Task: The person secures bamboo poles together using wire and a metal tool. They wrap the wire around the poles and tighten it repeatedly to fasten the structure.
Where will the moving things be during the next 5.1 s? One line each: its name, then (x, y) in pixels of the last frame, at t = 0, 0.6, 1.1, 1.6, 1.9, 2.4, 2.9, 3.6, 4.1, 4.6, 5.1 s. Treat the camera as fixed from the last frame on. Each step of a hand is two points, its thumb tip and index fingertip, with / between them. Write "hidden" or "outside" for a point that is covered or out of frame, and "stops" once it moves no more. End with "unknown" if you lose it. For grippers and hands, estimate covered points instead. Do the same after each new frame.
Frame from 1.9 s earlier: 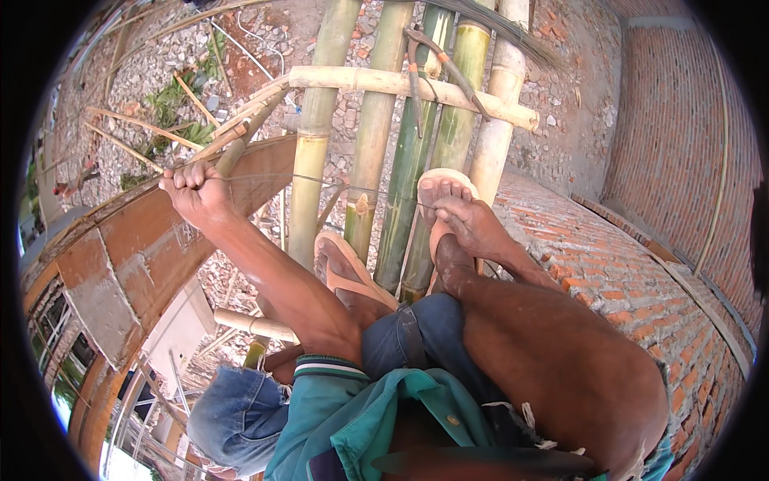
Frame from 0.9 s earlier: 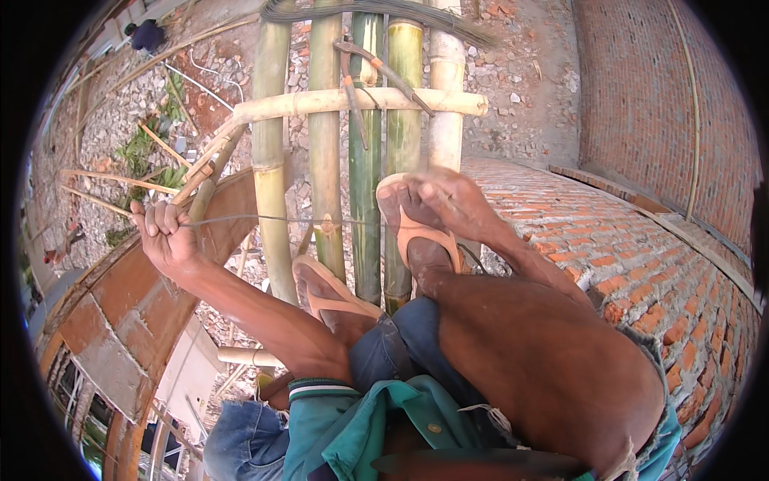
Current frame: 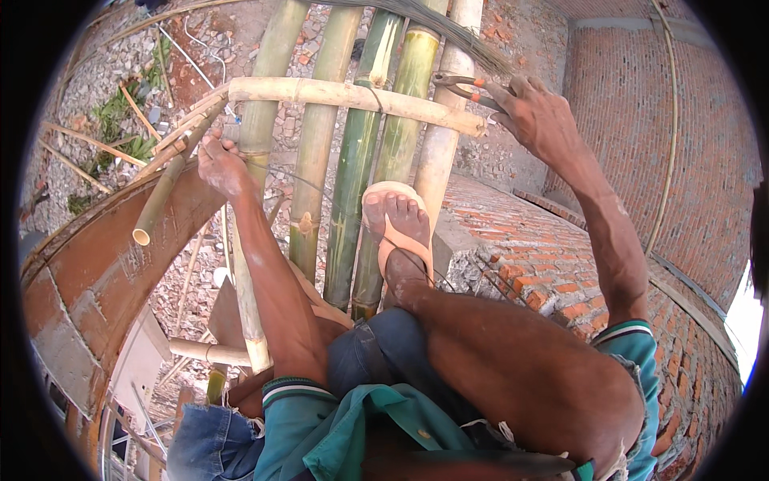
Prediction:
metal pincers with orange bands: (471, 88) (464, 70) (488, 72) (490, 57) (467, 72) (446, 46) (442, 40) (475, 79) (462, 82) (474, 83) (496, 93)
thin length of tie wire: (310, 184) (308, 182) (315, 188) (313, 188) (314, 191) (306, 185) (307, 188) (315, 199) (318, 197) (328, 194) (327, 189)
right hand: (496, 110)/(489, 83) (466, 63)/(469, 63) (504, 99)/(505, 72) (492, 31)/(484, 31) (443, 43)/(439, 66) (420, 26)/(430, 53) (405, 27)/(417, 46) (497, 43)/(484, 68) (466, 59)/(465, 78) (485, 56)/(476, 73) (505, 63)/(489, 86)

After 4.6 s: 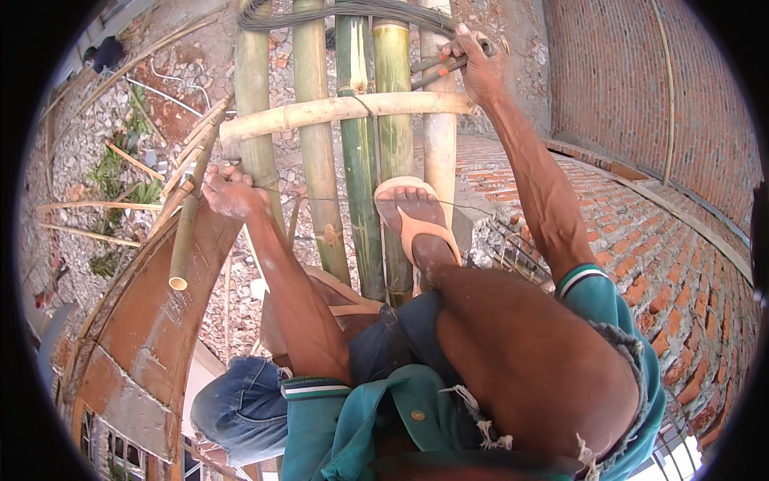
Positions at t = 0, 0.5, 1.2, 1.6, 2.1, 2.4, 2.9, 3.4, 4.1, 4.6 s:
metal pincers with orange bands: (454, 63) (476, 72) (356, 169) (348, 158) (370, 162) stops
thin length of tie wire: (342, 200) (340, 194) (262, 183) (255, 178) (330, 150) (375, 137) (444, 122) (446, 123) (455, 125) (458, 130)
left hand: (210, 175)/(216, 168) (210, 170)/(215, 161) (203, 173)/(208, 163) (182, 168)/(187, 157) (180, 126)/(189, 107) (356, 40)/(344, 32) (387, 85)/(376, 75) (424, 75)/(418, 69) (437, 111)/(449, 101) (441, 119)/(455, 102)
right hand: (458, 33)/(454, 52) (478, 45)/(468, 68) (304, 178)/(314, 157) (317, 171)/(317, 152) (385, 191)/(372, 180) (485, 141)/(485, 119) (435, 132)/(426, 124) (429, 126)/(422, 121) (458, 139)/(458, 144) (464, 149)/(466, 152)

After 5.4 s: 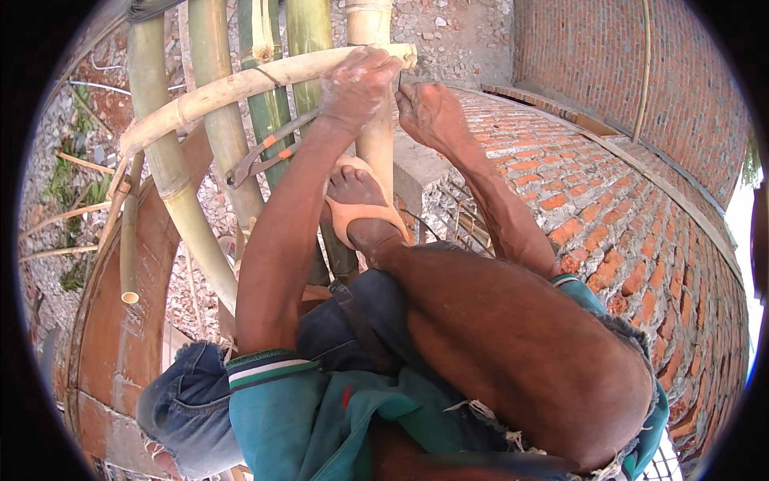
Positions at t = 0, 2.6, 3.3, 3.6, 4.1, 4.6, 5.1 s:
metal pincers with orange bands: (275, 149) (463, 106) (450, 118) (445, 109) (437, 111) (439, 114) (451, 99)
thin length of tie wire: (399, 84) (427, 95) (438, 110) (434, 105) (406, 72) stops
left hand: (381, 75)/(390, 71) (406, 83)/(411, 96) (423, 85)/(434, 96) (424, 88)/(429, 100) (431, 69)/(443, 82) (445, 75)/(441, 95) (439, 58)/(444, 74)
right hand: (403, 95)/(406, 101) (461, 126)/(465, 113) (455, 135)/(457, 124) (449, 131)/(460, 134) (447, 176)/(468, 138) (455, 154)/(447, 164) (484, 127)/(486, 105)

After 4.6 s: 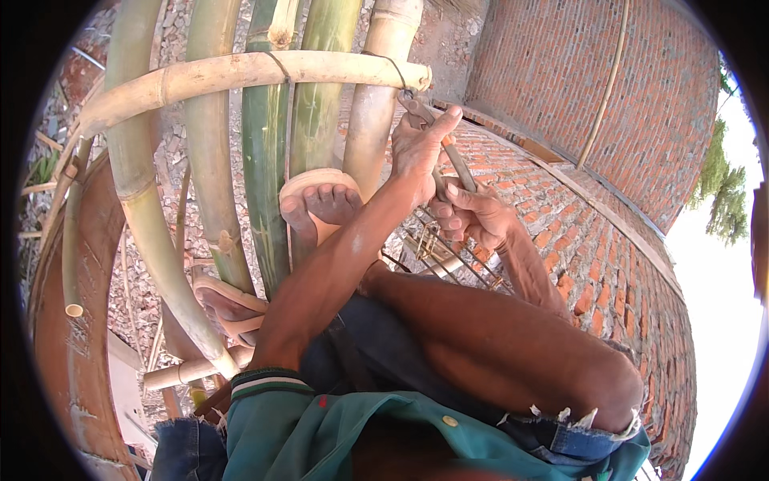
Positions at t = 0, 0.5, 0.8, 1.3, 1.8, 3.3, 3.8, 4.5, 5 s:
metal pincers with orange bands: (441, 144) (446, 127) (443, 131) (440, 135) (441, 125) (447, 126) (430, 144) (423, 157) (423, 148)
thin length of tie wire: (407, 91) (402, 87) (405, 87) (401, 85) (397, 84) (403, 87) (407, 90) (404, 90) (438, 142)
left hand: (450, 105)/(437, 121) (443, 84)/(443, 101) (446, 92)/(443, 106) (433, 89)/(440, 116) (436, 86)/(438, 104) (440, 83)/(444, 103) (437, 92)/(445, 114) (433, 99)/(427, 121) (435, 108)/(437, 123)
right hand: (451, 186)/(436, 193) (467, 157)/(473, 136) (453, 161)/(460, 143) (454, 175)/(471, 148) (459, 161)/(464, 135) (462, 164)/(477, 134) (440, 175)/(425, 186) (416, 201)/(409, 191) (432, 184)/(419, 194)

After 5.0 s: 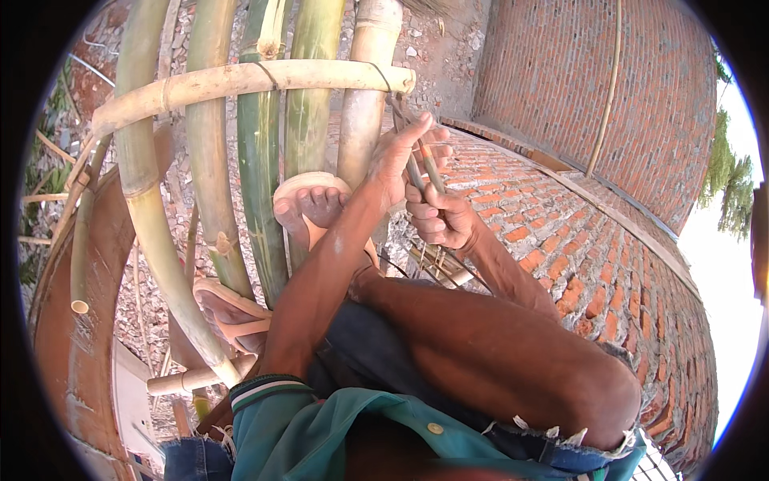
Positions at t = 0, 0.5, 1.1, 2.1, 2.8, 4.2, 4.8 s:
metal pincers with orange bands: (416, 152) (414, 155) (428, 156) (440, 118) (326, 58) (264, 137) (269, 171)
thin length of tie wire: (430, 144) (393, 98) (413, 176) (184, 162) hidden (165, 195) (165, 225)
left hand: (424, 110)/(429, 127) (414, 112)/(416, 123) (420, 127)/(409, 136) (140, 98)/(161, 81) (312, 65)/(311, 57) (92, 127)/(107, 106) (147, 111)/(172, 97)
right hand: (426, 186)/(414, 198) (427, 191)/(399, 212) (425, 184)/(402, 193) (475, 134)/(474, 127) (310, 102)/(309, 51) (274, 161)/(294, 127) (283, 198)/(293, 162)

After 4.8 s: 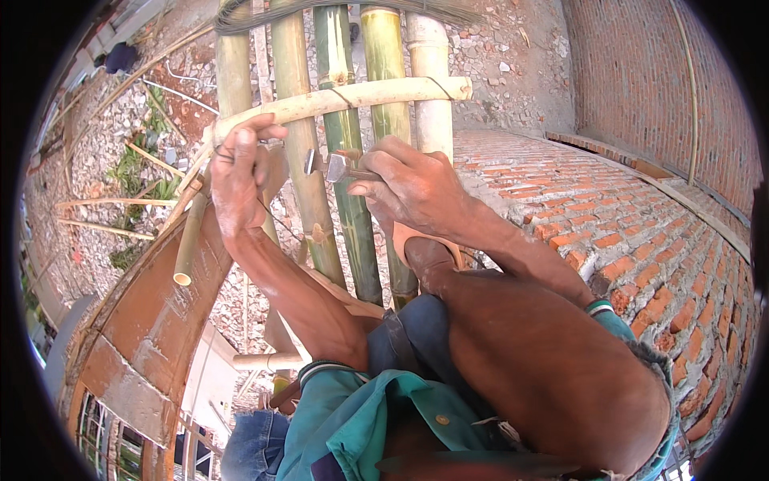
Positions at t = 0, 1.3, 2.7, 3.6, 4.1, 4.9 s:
metal pincers with orange bands: (346, 168) (416, 108) (377, 43) stops
thin length of tie wire: (264, 207) (264, 204) (304, 132) (302, 166) (212, 109) (175, 77)
left hand: (248, 127)/(267, 118) (189, 140)/(216, 115) (229, 118)/(246, 96) (224, 142)/(234, 128) (199, 21)/(197, 27) outside
right hand: (358, 189)/(364, 161) (414, 125)/(403, 103) (356, 135)/(353, 156) (337, 181)/(336, 183) (345, 21)/outside (342, 23)/outside

